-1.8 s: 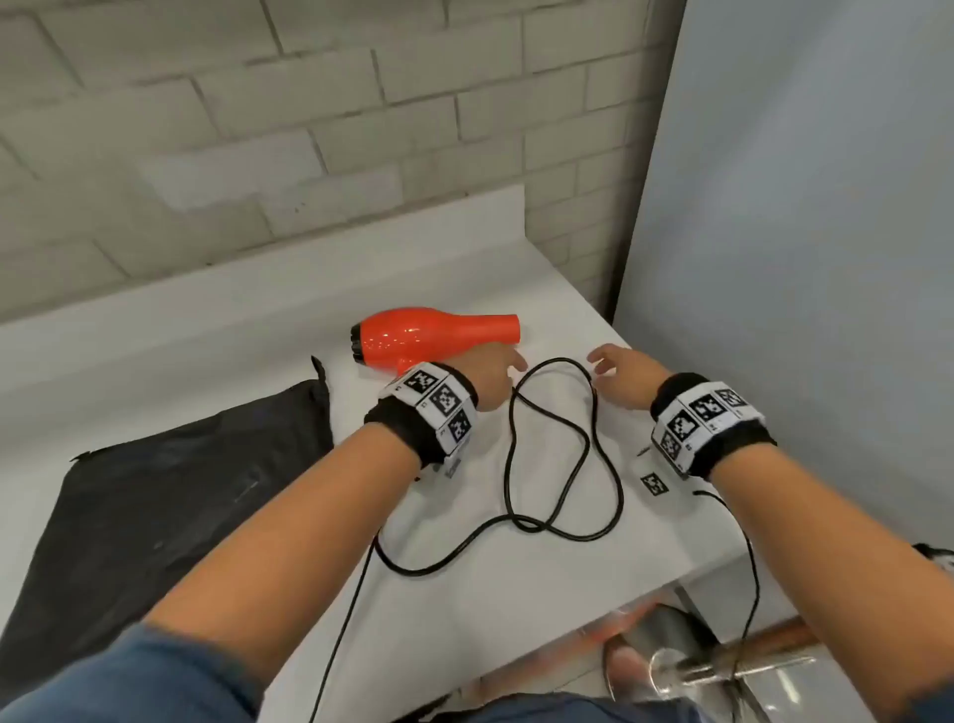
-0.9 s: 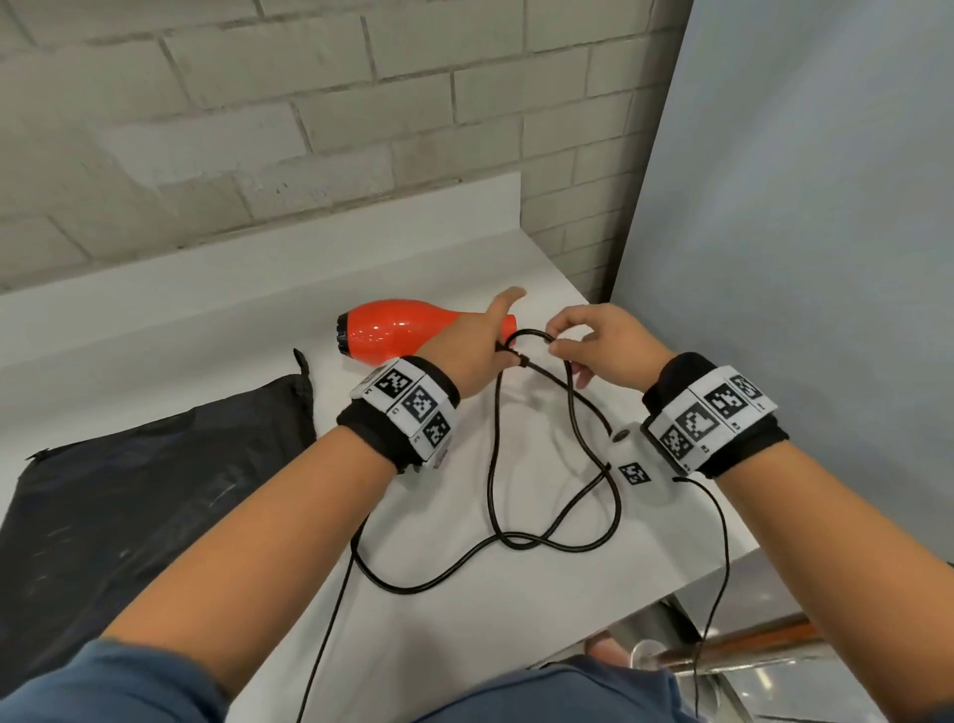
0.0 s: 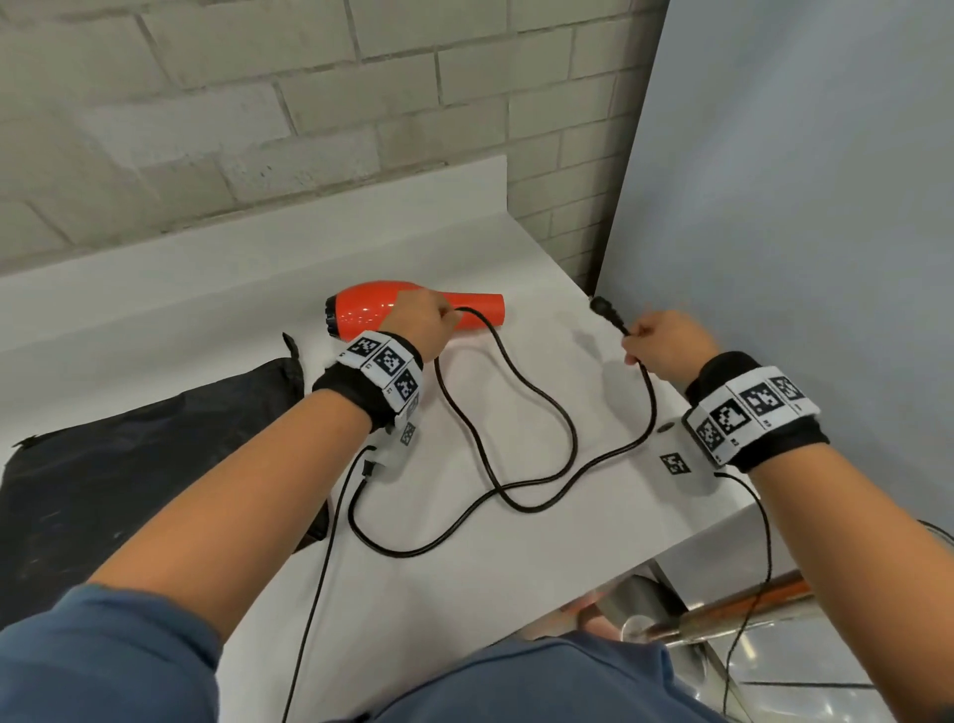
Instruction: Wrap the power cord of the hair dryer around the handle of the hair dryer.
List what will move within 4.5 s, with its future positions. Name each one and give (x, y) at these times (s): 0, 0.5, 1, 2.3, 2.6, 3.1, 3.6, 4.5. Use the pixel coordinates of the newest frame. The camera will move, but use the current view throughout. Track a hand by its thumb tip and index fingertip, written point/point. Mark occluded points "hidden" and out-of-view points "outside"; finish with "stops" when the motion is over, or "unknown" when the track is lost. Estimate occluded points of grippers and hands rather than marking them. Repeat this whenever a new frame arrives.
orange hair dryer: (391, 303) (391, 303) (391, 303) (399, 317) (393, 310) (408, 337) (401, 380) (399, 361)
black power cord with plug: (522, 470) (529, 455) (477, 453) (503, 448) (503, 448) (465, 447) (461, 382) (395, 142)
left hand: (456, 308)/(446, 323) (545, 387)/(555, 402) (462, 363)/(484, 364) (396, 383)/(371, 352) (418, 393)/(394, 372) (405, 334)/(426, 350) (403, 310)/(398, 288) (370, 112)/(388, 173)
right hand: (629, 340)/(624, 353) (526, 336)/(533, 339) (541, 415)/(541, 392) (505, 412)/(511, 386) (436, 442)/(421, 419) (415, 368)/(387, 329) (404, 258)/(387, 264) (389, 122)/(382, 134)

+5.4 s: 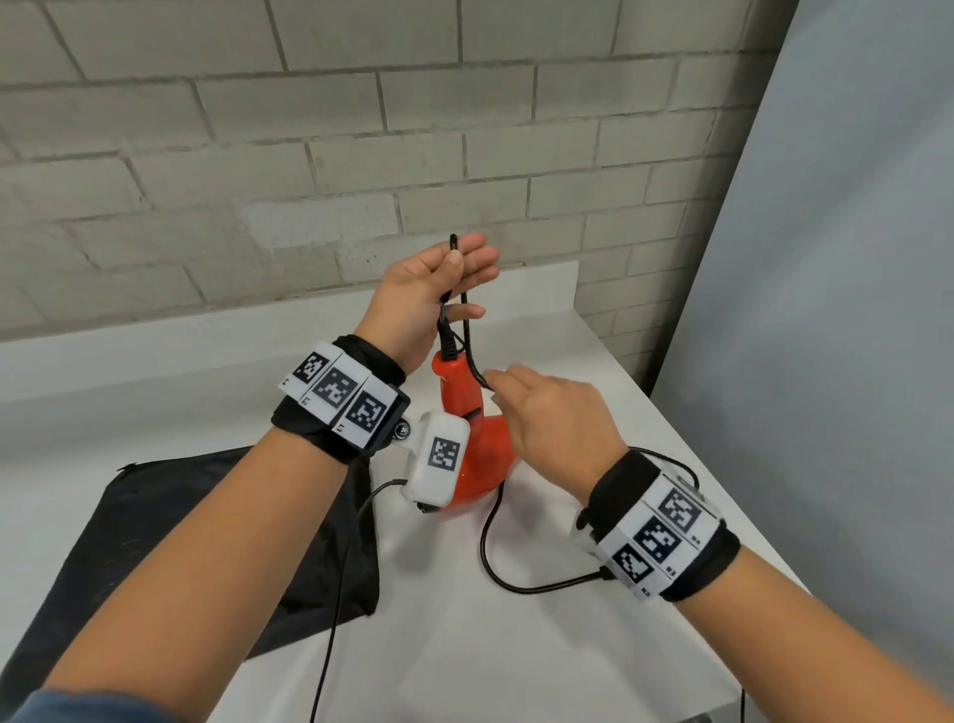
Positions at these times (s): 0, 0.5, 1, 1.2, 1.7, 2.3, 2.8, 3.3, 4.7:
black power cord with plug: (467, 328) (484, 316) (483, 307) (470, 306) (481, 316) (497, 318) (494, 324) (468, 312) (485, 317)
left hand: (461, 252)/(486, 239) (480, 249)/(517, 308) (465, 265)/(499, 282) (457, 268)/(497, 264) (491, 279)/(520, 272) (480, 272)/(513, 309) (476, 277)/(511, 302) (471, 283)/(487, 266) (468, 302)/(485, 274)
right hand: (500, 394)/(480, 373) (490, 261)/(491, 289) (526, 300)/(499, 297) (496, 407)/(468, 351) (501, 332)/(488, 327) (518, 287)/(508, 309) (516, 327)/(495, 319) (493, 380)/(499, 380) (506, 294)/(498, 319)

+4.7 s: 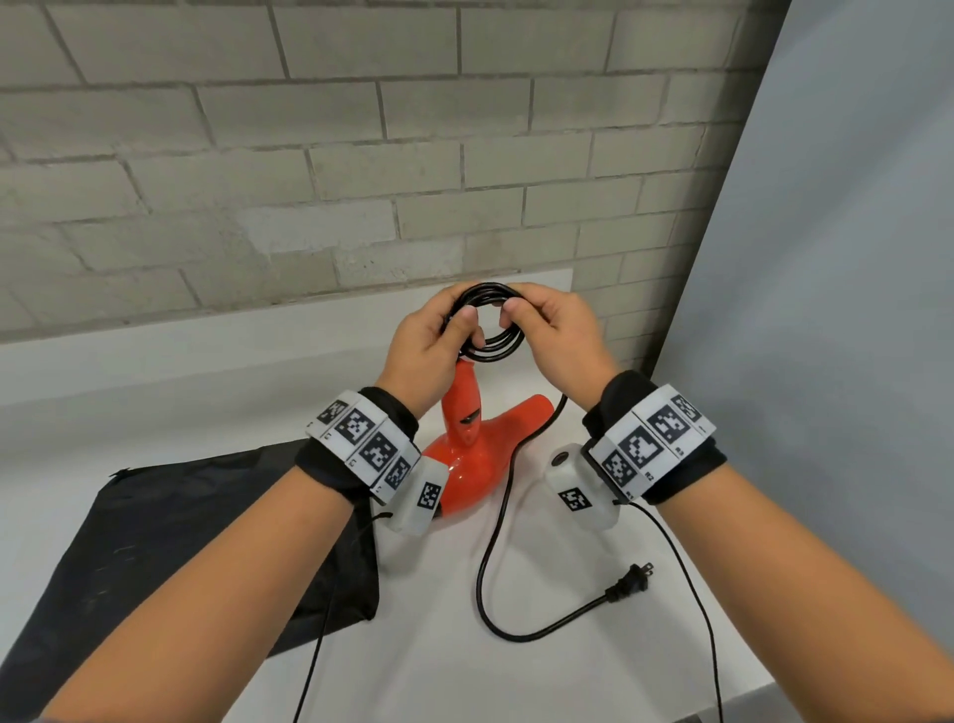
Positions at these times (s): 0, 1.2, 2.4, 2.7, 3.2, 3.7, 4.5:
orange hair dryer: (475, 455) (497, 465) (491, 454) (493, 451) (487, 452) (486, 451) (476, 448)
black power cord with plug: (487, 322) (531, 356) (529, 336) (534, 338) (509, 332) (491, 320) (475, 323)
left hand: (470, 307)/(487, 280) (505, 316)/(516, 299) (496, 297)/(518, 307) (512, 307)/(522, 343) (481, 293)/(501, 290) (464, 284)/(482, 283) (442, 283)/(462, 281)
right hand: (507, 299)/(501, 323) (610, 600)/(600, 584) (523, 343)/(537, 341) (530, 331)/(546, 312) (530, 405)/(527, 417) (583, 482)/(584, 479) (566, 429)/(562, 429)

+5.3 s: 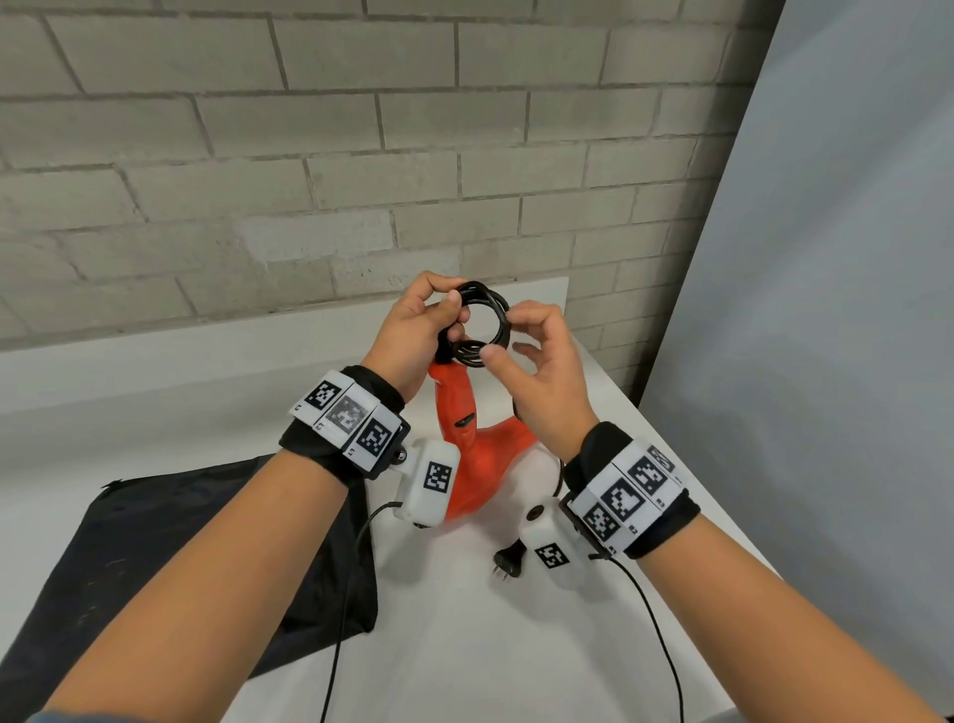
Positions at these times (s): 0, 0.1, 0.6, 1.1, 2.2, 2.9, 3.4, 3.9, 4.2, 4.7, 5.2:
black power cord with plug: (475, 325) (477, 328) (476, 340) (489, 341) (498, 353) (502, 348) (487, 344) (488, 331) (488, 338) (488, 334) (498, 347)
left hand: (457, 295)/(465, 291) (459, 294)/(469, 292) (461, 301)/(472, 300) (478, 302)/(490, 300) (501, 329)/(517, 321) (506, 326)/(523, 320) (497, 315)/(507, 311) (475, 289)/(500, 292) (493, 288)/(499, 300) (479, 293)/(492, 290) (489, 294)/(498, 304)
right hand: (480, 350)/(505, 314) (461, 364)/(502, 297) (524, 373)/(509, 383) (488, 365)/(476, 354) (539, 282)/(518, 289) (518, 269)/(516, 269) (505, 305)/(505, 295) (493, 348)/(489, 345) (490, 357)/(482, 345) (539, 404)/(526, 380) (547, 530)/(554, 528)

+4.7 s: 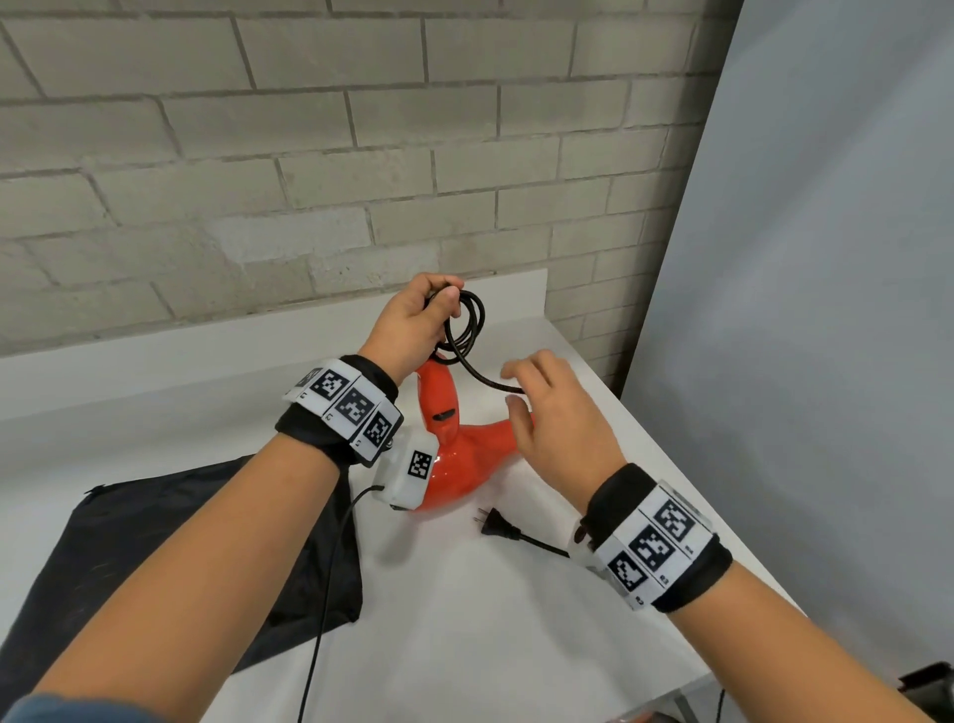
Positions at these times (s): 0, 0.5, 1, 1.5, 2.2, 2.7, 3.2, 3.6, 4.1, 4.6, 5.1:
black power cord with plug: (461, 328) (472, 341) (480, 341) (477, 342) (484, 343) (467, 337) (447, 331) (459, 344) (464, 346) (471, 347) (463, 344)
left hand: (451, 288)/(463, 285) (460, 289)/(469, 299) (461, 289)/(470, 299) (465, 292)/(477, 294) (479, 295)/(494, 297) (457, 289)/(467, 287) (432, 282)/(444, 287) (449, 291)/(466, 296) (453, 293)/(469, 298) stops
right hand: (511, 395)/(499, 372) (528, 517)/(536, 515) (547, 374)/(541, 386) (495, 329)/(500, 353) (489, 324)/(499, 298) (494, 336)/(478, 342) (482, 399)/(461, 374) (525, 322)/(500, 314) (539, 332)/(529, 335) (531, 402)/(524, 363) (523, 367)/(508, 374)

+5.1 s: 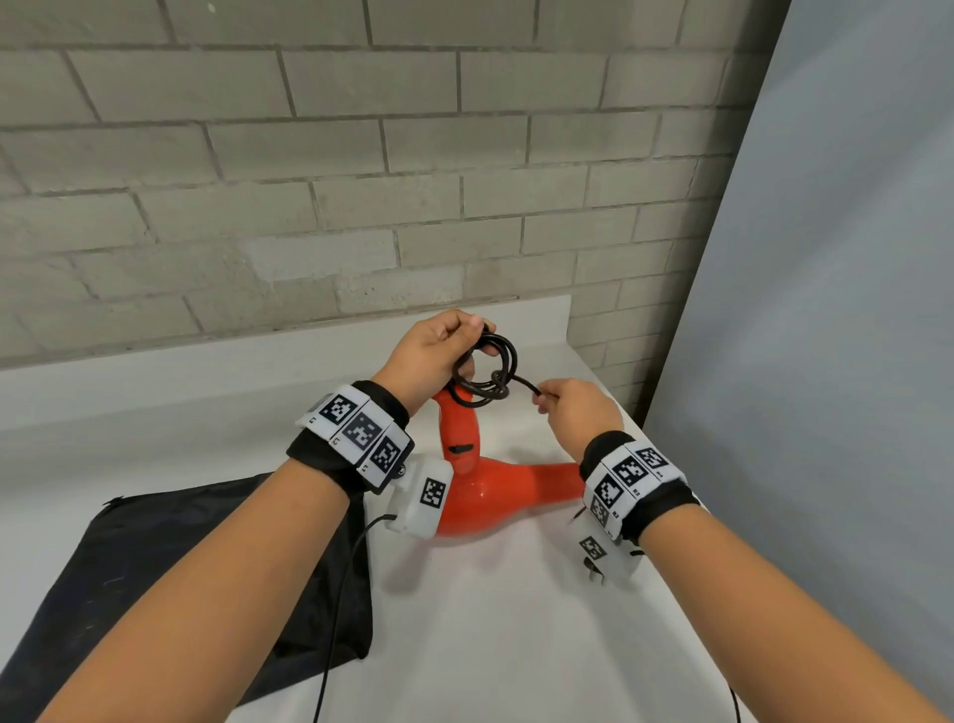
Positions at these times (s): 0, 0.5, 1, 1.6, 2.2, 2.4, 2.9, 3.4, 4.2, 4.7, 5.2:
black power cord with plug: (486, 370) (488, 361) (478, 365) (488, 352) (486, 364) (491, 363) (495, 370) (491, 358) (496, 359) (506, 349) (506, 365)
left hand: (478, 316)/(496, 329) (477, 311)/(494, 317) (480, 325)/(487, 323) (480, 345)/(493, 311) (486, 350)/(501, 319) (506, 358)/(508, 322) (500, 337)/(505, 333) (486, 324)/(507, 312) (485, 323)/(501, 313) (483, 319)/(501, 311) (497, 321)/(519, 317)
right hand: (546, 395)/(530, 401) (514, 394)/(489, 342) (544, 387)/(515, 371) (503, 371)/(494, 354) (514, 362)/(491, 354) (527, 339)/(512, 346) (526, 305)/(519, 315) (546, 332)/(532, 303) (596, 549)/(612, 539) (577, 382)/(593, 371) (510, 359)/(531, 344)

